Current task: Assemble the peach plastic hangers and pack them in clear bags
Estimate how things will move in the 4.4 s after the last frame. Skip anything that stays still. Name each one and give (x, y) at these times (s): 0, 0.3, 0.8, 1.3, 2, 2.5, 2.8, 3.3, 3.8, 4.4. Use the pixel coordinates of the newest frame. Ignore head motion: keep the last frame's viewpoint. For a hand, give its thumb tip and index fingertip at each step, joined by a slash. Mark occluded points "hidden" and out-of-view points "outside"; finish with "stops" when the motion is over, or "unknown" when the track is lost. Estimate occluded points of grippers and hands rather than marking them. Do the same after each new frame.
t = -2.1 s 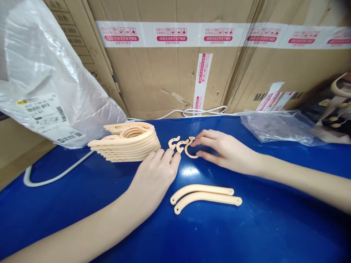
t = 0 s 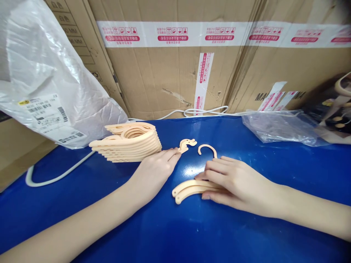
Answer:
peach plastic hanger hook: (211, 148) (211, 148) (213, 148) (211, 148) (214, 135) (214, 138) (215, 138) (217, 136) (216, 142) (215, 144)
peach curved hanger arm: (197, 190) (205, 184) (205, 184) (207, 187) (193, 168) (184, 165) (187, 166) (194, 170) (197, 173) (197, 175)
peach curved hanger arm: (195, 183) (203, 177) stops
left hand: (168, 159)/(181, 153) (172, 160)/(182, 155) (189, 169)/(192, 160) (194, 188)/(190, 185) (195, 157)/(197, 163) (187, 167)/(186, 169) (191, 168)/(183, 178) (194, 172)/(195, 174) (196, 175)/(197, 178) (198, 179)/(196, 177)
right hand: (203, 196)/(198, 186) (207, 165)/(208, 159) (211, 158)/(224, 160) (212, 157)/(218, 160) (210, 148)/(211, 152) (208, 156)/(209, 156) (208, 156)/(210, 151) (212, 150)/(212, 146) (212, 155)/(209, 145) (210, 158)/(204, 145)

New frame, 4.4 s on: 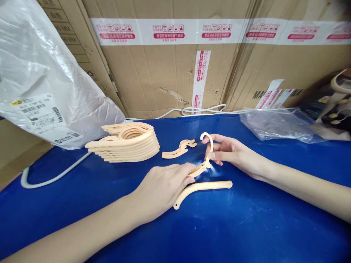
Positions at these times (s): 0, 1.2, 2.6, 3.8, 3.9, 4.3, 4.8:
peach plastic hanger hook: (211, 142) (215, 140) (197, 142) (191, 143) (190, 142) (194, 146) (194, 147)
peach curved hanger arm: (194, 173) (196, 173) (177, 191) (168, 192) (168, 192) (166, 194) (165, 197)
peach curved hanger arm: (201, 186) (201, 186) (206, 188) (206, 169) (206, 169) (207, 168) (207, 172)
left hand: (195, 177)/(194, 176) (196, 179)/(197, 173) (198, 173)/(195, 178) (194, 160)/(200, 160) (193, 160)/(199, 159) (195, 162)/(201, 163) (195, 167)/(200, 171)
right hand: (207, 156)/(201, 144) (207, 155)/(204, 144) (208, 211)/(203, 188) (204, 175)/(212, 174) (204, 174)/(211, 173) (203, 173)/(212, 171) (203, 177)/(214, 175)

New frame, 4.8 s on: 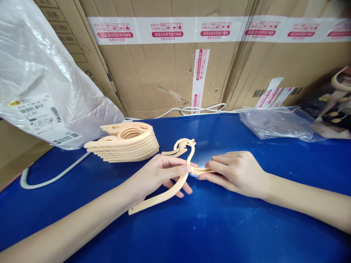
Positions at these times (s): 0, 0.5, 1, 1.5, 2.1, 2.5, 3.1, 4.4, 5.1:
peach plastic hanger hook: (192, 147) (193, 147) (193, 148) (196, 151) (204, 154) (203, 154) (197, 154) (213, 155) (211, 150)
peach curved hanger arm: (163, 197) (163, 197) (164, 196) (173, 193) (167, 182) (167, 182) (186, 190) (215, 164) (205, 167)
peach curved hanger arm: (206, 172) (207, 175) (208, 175) (212, 176) (216, 164) (213, 156) (203, 155) (209, 147) (214, 144)
left hand: (194, 167)/(199, 170) (195, 170)/(200, 176) (194, 169)/(197, 183) (194, 171)/(189, 190) (194, 182)/(184, 191) (195, 183)/(188, 191) (200, 193)/(191, 192) (185, 168)/(189, 160) (185, 168)/(188, 155)
right hand: (202, 176)/(214, 174) (202, 178)/(216, 178) (202, 178)/(219, 181) (202, 179)/(217, 180) (201, 183)/(209, 161) (209, 175)/(205, 169) (206, 167)/(201, 165) (215, 144)/(207, 149) (202, 171)/(205, 166)

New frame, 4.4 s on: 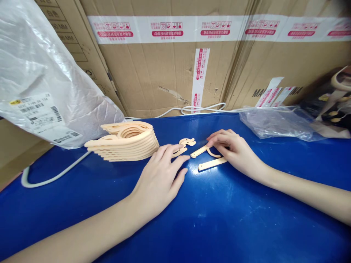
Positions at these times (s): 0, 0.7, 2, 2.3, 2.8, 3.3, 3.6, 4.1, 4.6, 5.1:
peach plastic hanger hook: (213, 154) (211, 149) (217, 142) (216, 143) (216, 143) (218, 142) (217, 146) (215, 148) (214, 150) (215, 152)
peach curved hanger arm: (214, 163) (205, 166) (207, 156) (206, 156) (206, 157) (206, 158) (205, 166) (203, 169) (203, 175) (203, 177)
peach curved hanger arm: (208, 146) (214, 143) (223, 131) (221, 132) (222, 132) (224, 131) (224, 131) (221, 133) (218, 133) (220, 135)
small peach hanger clip: (182, 150) (181, 152) (190, 162) (194, 165) (194, 175) (195, 170) (193, 173) (189, 183) (190, 173) (192, 176)
left hand: (185, 167)/(189, 159) (185, 167)/(187, 154) (177, 167)/(185, 164) (171, 168)/(187, 162) (176, 166)/(183, 164) (184, 169)/(174, 174) (195, 174)/(178, 178) (205, 187)/(178, 182) (187, 174)/(181, 185) (195, 180)/(184, 182)
right hand: (215, 143)/(207, 149) (202, 170)/(205, 165) (208, 159)/(205, 158) (207, 160)/(201, 157) (207, 160)/(201, 158) (205, 172)/(199, 153) (209, 165)/(199, 160) (203, 174)/(201, 163) (204, 177)/(201, 168) (206, 175)/(201, 169)

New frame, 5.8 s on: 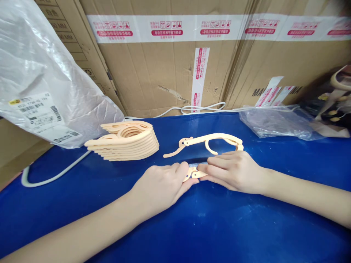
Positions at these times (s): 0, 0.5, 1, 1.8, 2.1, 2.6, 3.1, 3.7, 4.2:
peach plastic hanger hook: (212, 151) (212, 151) (213, 151) (210, 154) (209, 155) (207, 156) (205, 156) (194, 153) (193, 149)
peach curved hanger arm: (201, 175) (201, 174) (201, 175) (202, 174) (203, 175) (203, 181) (212, 173) (214, 198) (203, 197)
peach curved hanger arm: (215, 136) (217, 135) (218, 135) (214, 141) (212, 144) (209, 142) (203, 142) (199, 142) (199, 140)
small peach hanger clip: (189, 173) (187, 172) (187, 175) (189, 176) (188, 179) hidden hidden (186, 212) (191, 188)
left hand: (198, 180)/(181, 179) (197, 177)/(179, 180) (198, 178)/(179, 183) (193, 178)/(176, 182) (193, 177)/(178, 184) (196, 186)/(184, 185) (194, 186)/(183, 186) (198, 202)/(194, 200) (198, 186)/(192, 173)
right hand: (203, 179)/(199, 169) (204, 174)/(197, 166) (204, 173)/(197, 166) (204, 178)/(194, 170) (203, 179)/(194, 176) (202, 185)/(193, 177) (215, 144)/(211, 155) (206, 153)/(201, 154) (205, 153)/(202, 156)

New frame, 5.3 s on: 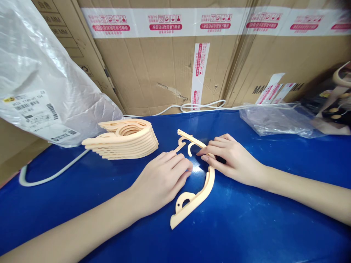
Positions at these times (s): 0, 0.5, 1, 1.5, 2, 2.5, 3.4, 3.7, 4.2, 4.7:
peach plastic hanger hook: (190, 151) (197, 162) (200, 161) (204, 160) (222, 179) (211, 176) (183, 173) hidden hidden hidden
peach curved hanger arm: (196, 202) (203, 196) (200, 179) (205, 181) (218, 199) (194, 196) (181, 153) (182, 149) (183, 148) (185, 146)
peach curved hanger arm: (197, 142) (191, 153) (193, 154) (198, 158) (215, 171) (217, 185) (189, 178) (191, 170) (189, 174) (188, 167)
small peach hanger clip: (186, 197) (188, 193) hidden hidden hidden (199, 166) (186, 155) (185, 152) hidden hidden
small peach hanger clip: (180, 145) (180, 145) (180, 145) (180, 145) (180, 145) (192, 149) (206, 133) (231, 136) (208, 144) (211, 152)
left hand: (188, 170)/(188, 174) (197, 201)/(200, 188) (191, 181)/(199, 175) (193, 184)/(198, 182) (199, 195)/(208, 194) (190, 176)/(196, 184) (173, 161)/(185, 161) (184, 166)/(186, 167) (192, 176)/(188, 177) (192, 168)/(185, 174)
right hand: (203, 156)/(199, 158) (208, 163)/(198, 166) (209, 163)/(206, 169) (206, 155)/(199, 158) (198, 154)/(187, 139) (203, 144)/(204, 145) (218, 123)/(217, 126) (225, 117)/(230, 113) (204, 148)/(196, 137) (207, 159)/(209, 161)

